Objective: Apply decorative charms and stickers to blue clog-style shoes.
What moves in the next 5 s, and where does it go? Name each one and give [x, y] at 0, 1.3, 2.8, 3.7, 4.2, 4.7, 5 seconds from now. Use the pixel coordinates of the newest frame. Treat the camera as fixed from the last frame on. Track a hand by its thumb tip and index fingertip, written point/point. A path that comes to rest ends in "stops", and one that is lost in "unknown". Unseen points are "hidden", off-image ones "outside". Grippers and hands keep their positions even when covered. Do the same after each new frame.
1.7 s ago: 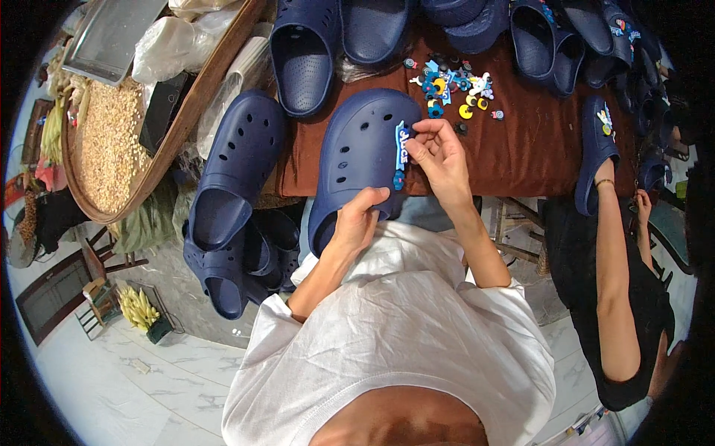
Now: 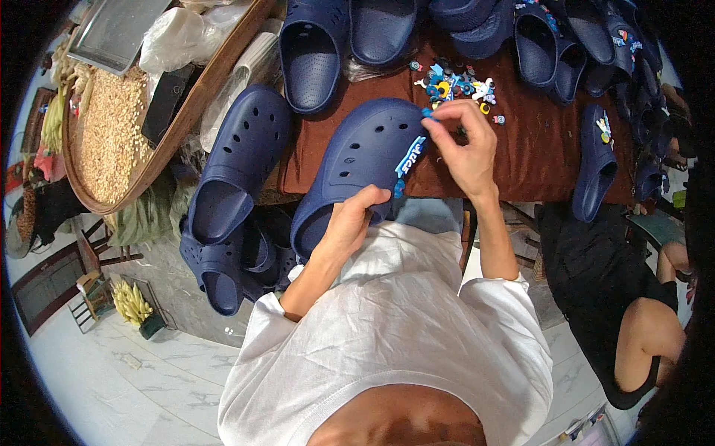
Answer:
navy blue clog: [357, 167] [357, 174] [369, 178] [356, 179] [356, 183] [347, 193] [343, 198]
blue flower charm: [427, 113] [427, 150] [421, 154] [417, 161] [421, 170] stops
left hand: [383, 193]/[383, 183] [386, 213]/[384, 195] [352, 186]/[384, 154] [371, 196]/[374, 180] [354, 216]/[369, 185] [380, 237]/[384, 217] [384, 242]/[383, 220]
right hand: [429, 124]/[439, 118] [424, 157]/[428, 116] [424, 154]/[420, 124] [419, 162]/[417, 127] [422, 170]/[415, 133] [427, 172]/[427, 159] [425, 170]/[430, 159]

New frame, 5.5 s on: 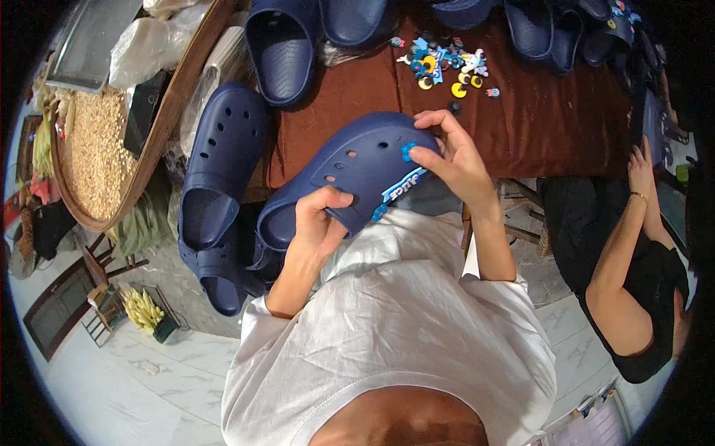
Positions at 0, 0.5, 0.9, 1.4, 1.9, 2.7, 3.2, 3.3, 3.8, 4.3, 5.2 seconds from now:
navy blue clog: [352, 176] [353, 168] [345, 169] [334, 171] [333, 169] [333, 166] [338, 160] [337, 159] [360, 167] stops
blue cartoon charm: [455, 107] [455, 107] [457, 102] [396, 142] [399, 139] [400, 142] [401, 142] [395, 133] stops
left hand: [343, 199]/[360, 163] [342, 176]/[348, 157] [354, 180]/[355, 163] [366, 179]/[367, 163] [369, 177]/[367, 158] [373, 185]/[371, 153] [373, 186]/[372, 152] [368, 185]/[368, 153] [359, 167]/[366, 150] [341, 162]/[356, 148] [337, 158]/[351, 148]
right hand: [413, 152]/[418, 128] [452, 120]/[459, 107] [458, 107]/[463, 101] [409, 142]/[409, 134] [406, 140]/[407, 128] [408, 141]/[414, 125] [405, 135]/[407, 98] [400, 135]/[402, 98] [437, 131]/[433, 118] [490, 93]/[498, 85] [452, 86]/[457, 78]

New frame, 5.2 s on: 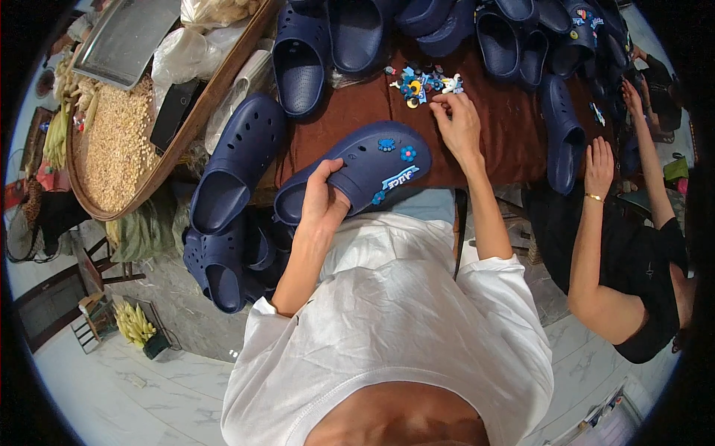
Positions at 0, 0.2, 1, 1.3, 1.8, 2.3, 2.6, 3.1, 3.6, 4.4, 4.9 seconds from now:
navy blue clog: [357, 171] [357, 168] [357, 156] [356, 155] [354, 157] [340, 158] [337, 158] [343, 154] [351, 157] [355, 147] [407, 84]
blue flower charm: [408, 154] [409, 155] [422, 163] [421, 161] [421, 163] hidden hidden hidden [423, 169] [433, 99] [436, 55]
blue cartoon charm: [387, 144] [386, 145] [406, 149] [404, 146] [405, 148] hidden hidden hidden [410, 152] [408, 91] [405, 53]
Alice banner charm: hidden hidden [424, 101] [425, 103] [421, 106] [375, 158] [370, 163] [367, 165] [380, 148] [369, 140] [363, 78]
left hand: [339, 160]/[351, 154] [339, 161]/[349, 157] [352, 153]/[360, 151] [351, 150]/[359, 149] [350, 154]/[359, 153] [360, 154]/[363, 151] [374, 165]/[369, 152] [378, 168]/[367, 152] [366, 148]/[368, 145] [341, 141]/[360, 136] [335, 92]/[372, 81]
right hand: [434, 106]/[439, 100] [422, 101]/[431, 95] [437, 105]/[436, 101] [437, 104]/[435, 98] [429, 108]/[421, 104] [391, 149]/[384, 145] [391, 154]/[388, 149] [387, 160]/[386, 154] [415, 144]/[413, 135] [395, 146]/[398, 130] [359, 192]/[380, 147]

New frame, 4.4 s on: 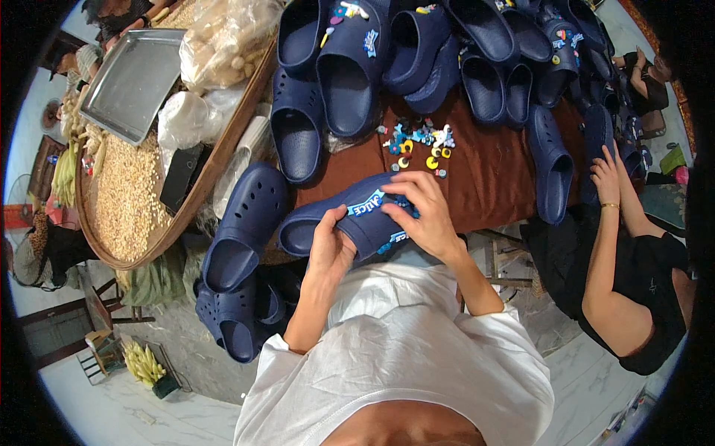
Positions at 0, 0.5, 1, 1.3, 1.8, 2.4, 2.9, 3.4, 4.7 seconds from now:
navy blue clog: [352, 217] [396, 154] [414, 89] [423, 27] [403, 9] [403, 9] [403, 9] hidden hidden
navy blue clog: [297, 123] [297, 123] [297, 123] [297, 123] [297, 123] [297, 116] [305, 127] [331, 176] [350, 219]
blue flower charm: [423, 159] [423, 115] [441, 33] outside hidden hidden hidden hidden hidden
blue cartoon charm: [399, 154] [393, 116] [412, 41] outside hidden hidden hidden hidden hidden
Alice banner charm: [366, 204] [356, 145] [384, 76] outside hidden hidden hidden hidden hidden
left hand: [340, 206]/[358, 199] [331, 163]/[365, 148] [339, 183]/[362, 161] [327, 215]/[327, 201] [312, 170]/[304, 154] [291, 104]/[296, 104] [281, 98]/[288, 96] [303, 184]/[312, 181] [352, 219]/[353, 211]
right hand: [391, 209]/[392, 194] [360, 253]/[377, 208] [395, 183]/[407, 149] [445, 64]/[441, 60] [441, 29]/[440, 27] [365, 146]/[362, 125] [368, 131]/[369, 106] [413, 166]/[411, 159] [436, 178]/[444, 165]

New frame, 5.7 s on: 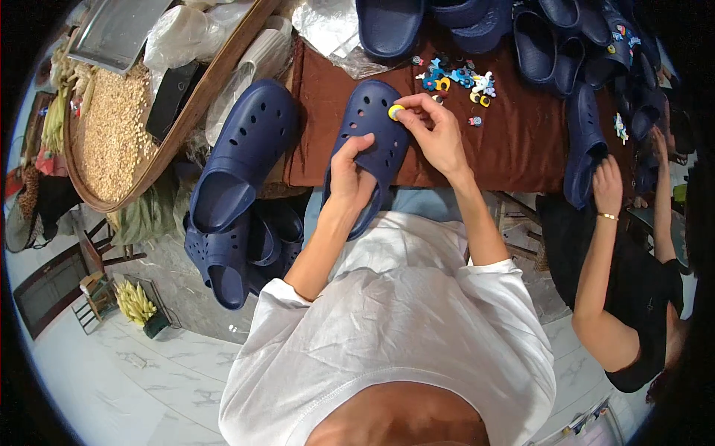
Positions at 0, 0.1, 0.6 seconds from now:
yellow crescent moon charm: [397, 113] [394, 116] [405, 130]
left hand: [366, 138]/[377, 121] [369, 141]/[378, 124] [376, 155]/[383, 136]
right hand: [400, 114]/[398, 107] [399, 115]/[395, 109] [413, 126]/[407, 120]

